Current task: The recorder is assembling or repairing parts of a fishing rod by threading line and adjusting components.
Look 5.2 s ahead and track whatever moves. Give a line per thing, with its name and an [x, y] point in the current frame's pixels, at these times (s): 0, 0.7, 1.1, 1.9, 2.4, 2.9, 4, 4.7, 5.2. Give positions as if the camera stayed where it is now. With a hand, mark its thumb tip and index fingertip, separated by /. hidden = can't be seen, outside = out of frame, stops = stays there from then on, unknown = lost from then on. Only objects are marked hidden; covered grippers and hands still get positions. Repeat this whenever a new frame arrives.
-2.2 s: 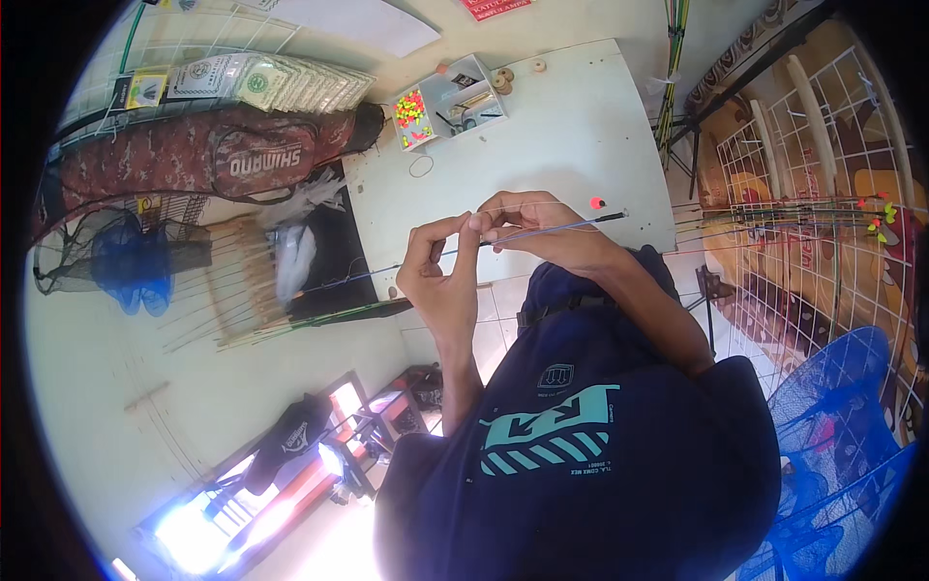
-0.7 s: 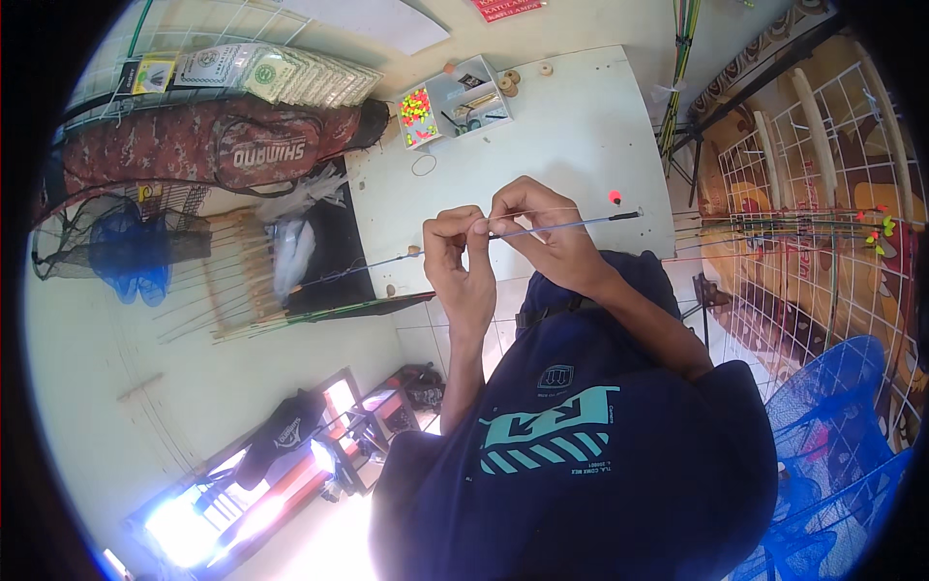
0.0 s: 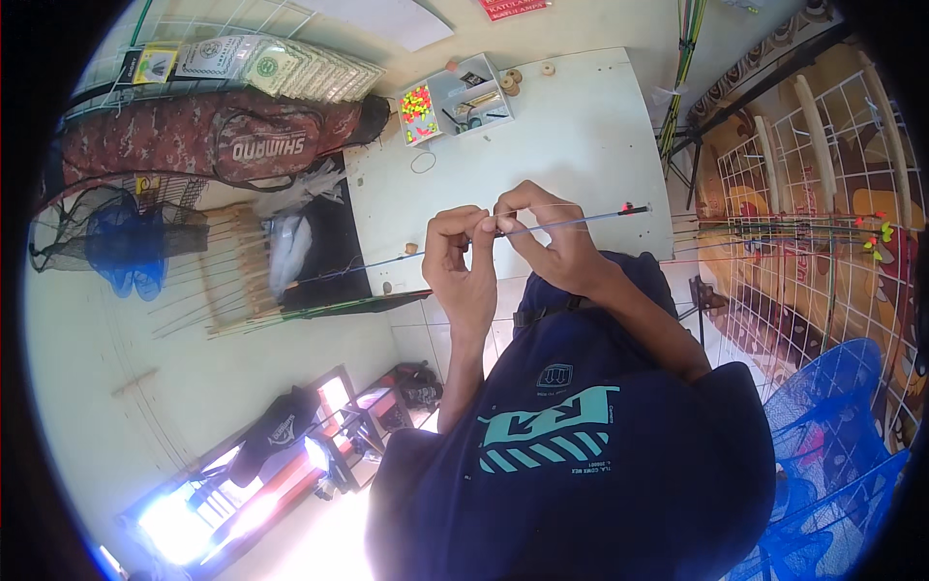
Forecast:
right hand: [505, 229]/[503, 218] [520, 225]/[517, 212] [520, 227]/[520, 212] [527, 224]/[522, 206] [517, 232]/[510, 212] [513, 226]/[509, 213] [509, 222]/[502, 228] [514, 228]/[508, 227] [513, 229]/[510, 208]

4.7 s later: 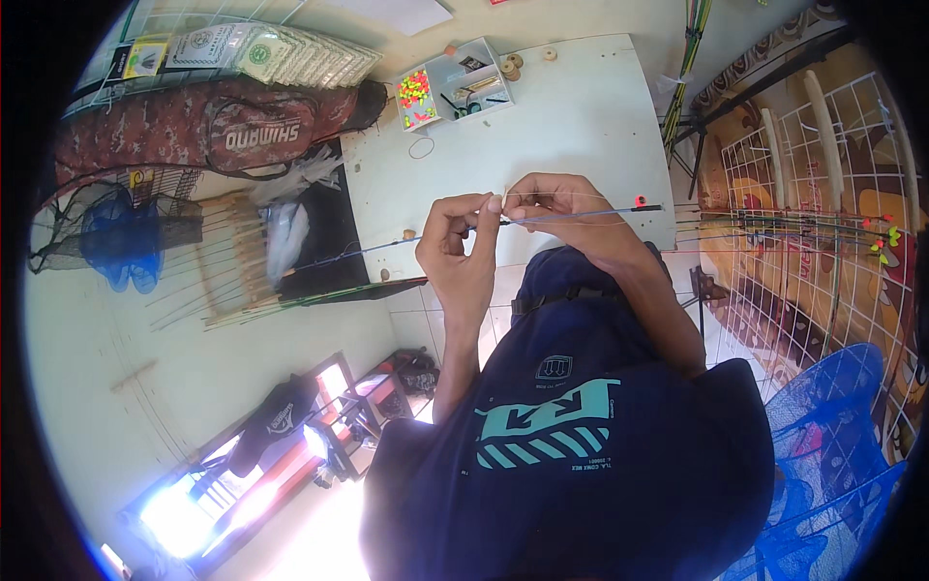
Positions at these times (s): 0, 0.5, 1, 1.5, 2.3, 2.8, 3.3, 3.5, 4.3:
left hand: [492, 204]/[482, 201] [492, 204]/[483, 204] [495, 205]/[485, 202] [494, 205]/[486, 203] [497, 207]/[490, 203] [496, 206]/[485, 203] [496, 205]/[484, 203] [495, 207]/[483, 204] [470, 202]/[457, 202]
right hand: [513, 217]/[507, 216] [513, 218]/[509, 196] [510, 215]/[506, 198] [512, 210]/[504, 204] [513, 208]/[507, 202] [517, 216]/[516, 198] stops

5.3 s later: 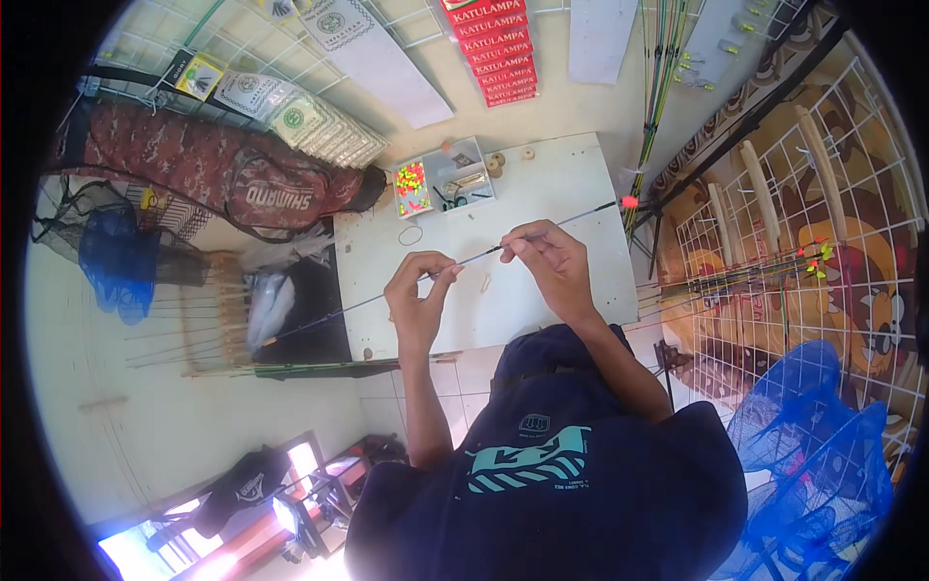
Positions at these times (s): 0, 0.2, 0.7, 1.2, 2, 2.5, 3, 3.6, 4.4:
blue fishing rod with wooden handle: [479, 256] [466, 251] [438, 232] [422, 204] [244, 125] [223, 193] [243, 142] [266, 56] [323, 39]
left hand: [455, 269]/[449, 265] [440, 265]/[435, 258] [412, 254]/[408, 248] [384, 243]/[381, 233] [247, 144]/[242, 125] [157, 12]/outside unknown
right hand: [515, 247]/[506, 240] [510, 234]/[502, 225] [490, 202]/[490, 194] [483, 157]/[483, 149] [348, 53]/[368, 5] [247, 198]/[248, 167] [235, 139]/[234, 126] [257, 31]/[251, 21] [293, 21]/[303, 2]

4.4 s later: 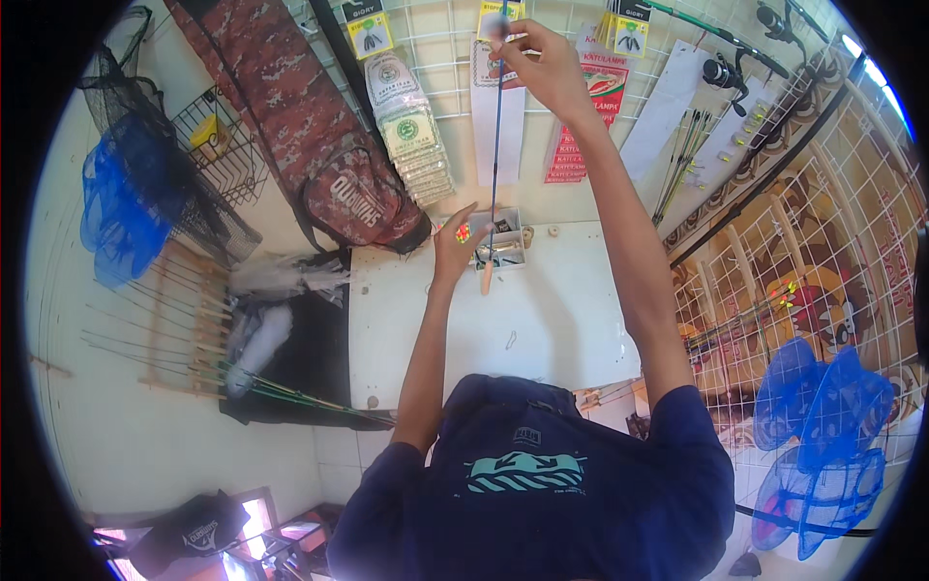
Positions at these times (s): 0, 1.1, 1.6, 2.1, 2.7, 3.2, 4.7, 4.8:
blue fishing rod with wooden handle: [501, 73] [498, 81] [495, 83] [491, 91] [485, 88] [482, 97] [496, 34] [494, 35]
left hand: [486, 229]/[473, 209] [458, 303]/[454, 299] [451, 340]/[452, 338] [486, 233]/[466, 212] [496, 250]/[491, 251] [500, 304]/[492, 307] [476, 341]/[468, 333] [473, 338]/[461, 318]
right hand: [493, 44]/[494, 34] [493, 150]/[492, 145] [492, 162]/[489, 155] [489, 164]/[489, 159] [483, 166]/[486, 159] [481, 183]/[481, 177] [487, 204]/[487, 201] [489, 203]/[487, 200]

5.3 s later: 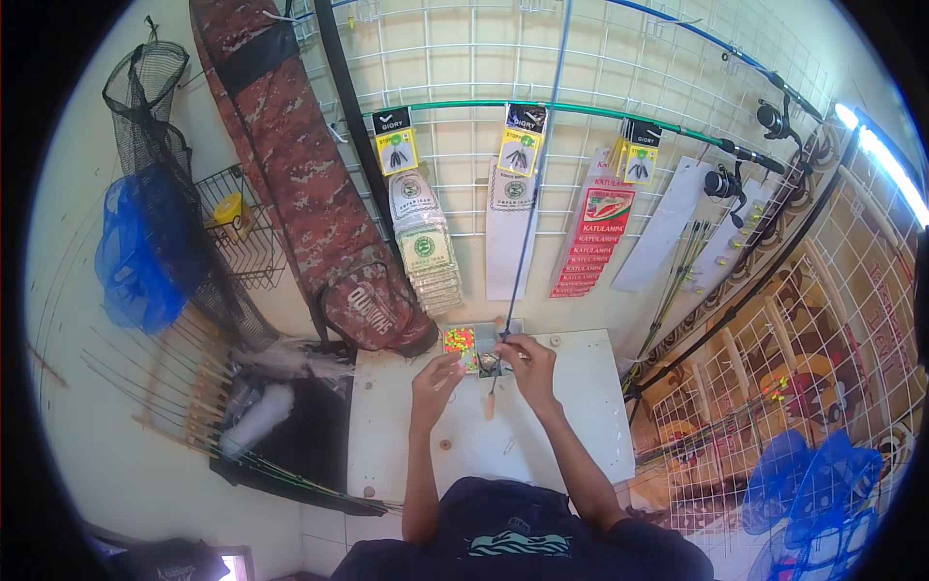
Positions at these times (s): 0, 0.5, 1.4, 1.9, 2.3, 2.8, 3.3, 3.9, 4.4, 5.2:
blue fishing rod with wooden handle: [534, 196] [477, 217] [486, 307] stops
small wooden line spool: [446, 443] hidden hidden [444, 446] [443, 425] [434, 407] [422, 406] [453, 418] [446, 427] [466, 432]
left hand: [463, 373]/[456, 355] [487, 327]/[483, 315] [483, 355]/[479, 339] [456, 452]/[445, 434] [447, 430]/[441, 415] [443, 419]/[430, 398] [423, 414]/[415, 401] [465, 428]/[453, 402] [465, 433]/[444, 414] [474, 438]/[477, 410]
right hand: [500, 346]/[502, 341] [490, 334]/[489, 323] [507, 394]/[510, 382] [491, 429]/[487, 421] [462, 422]/[459, 398] [509, 412]/[505, 419] [551, 401]/[544, 408] [563, 400]/[573, 379] [468, 418]/[446, 422] [534, 396]/[527, 384]

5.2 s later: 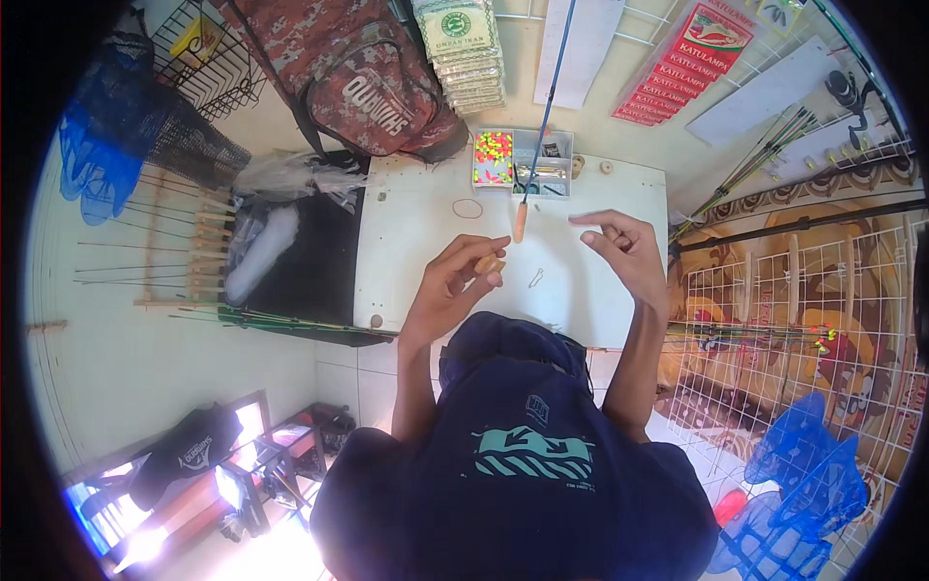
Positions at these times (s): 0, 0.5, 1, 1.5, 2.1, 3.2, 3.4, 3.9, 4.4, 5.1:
small wooden line spool: [489, 266] [516, 280] [498, 250] [514, 276] [514, 273] [502, 295] [494, 256] [495, 260] [472, 239] [462, 195]
left hand: [500, 278]/[507, 242] [516, 301]/[521, 266] [506, 271]/[494, 235] [511, 293]/[510, 253] [513, 291]/[512, 255] [487, 292]/[499, 272] [484, 263]/[489, 246] [490, 267]/[494, 254] [461, 240]/[473, 233] [450, 197]/[464, 188]
right hand: [582, 236]/[575, 218] [577, 197]/[573, 190] [522, 271]/[520, 267] [540, 278]/[534, 272] [531, 292]/[529, 287] [536, 279]/[531, 276] [519, 300]/[514, 296] [510, 298]/[508, 293] [510, 269]/[508, 260] [516, 216]/[498, 192]

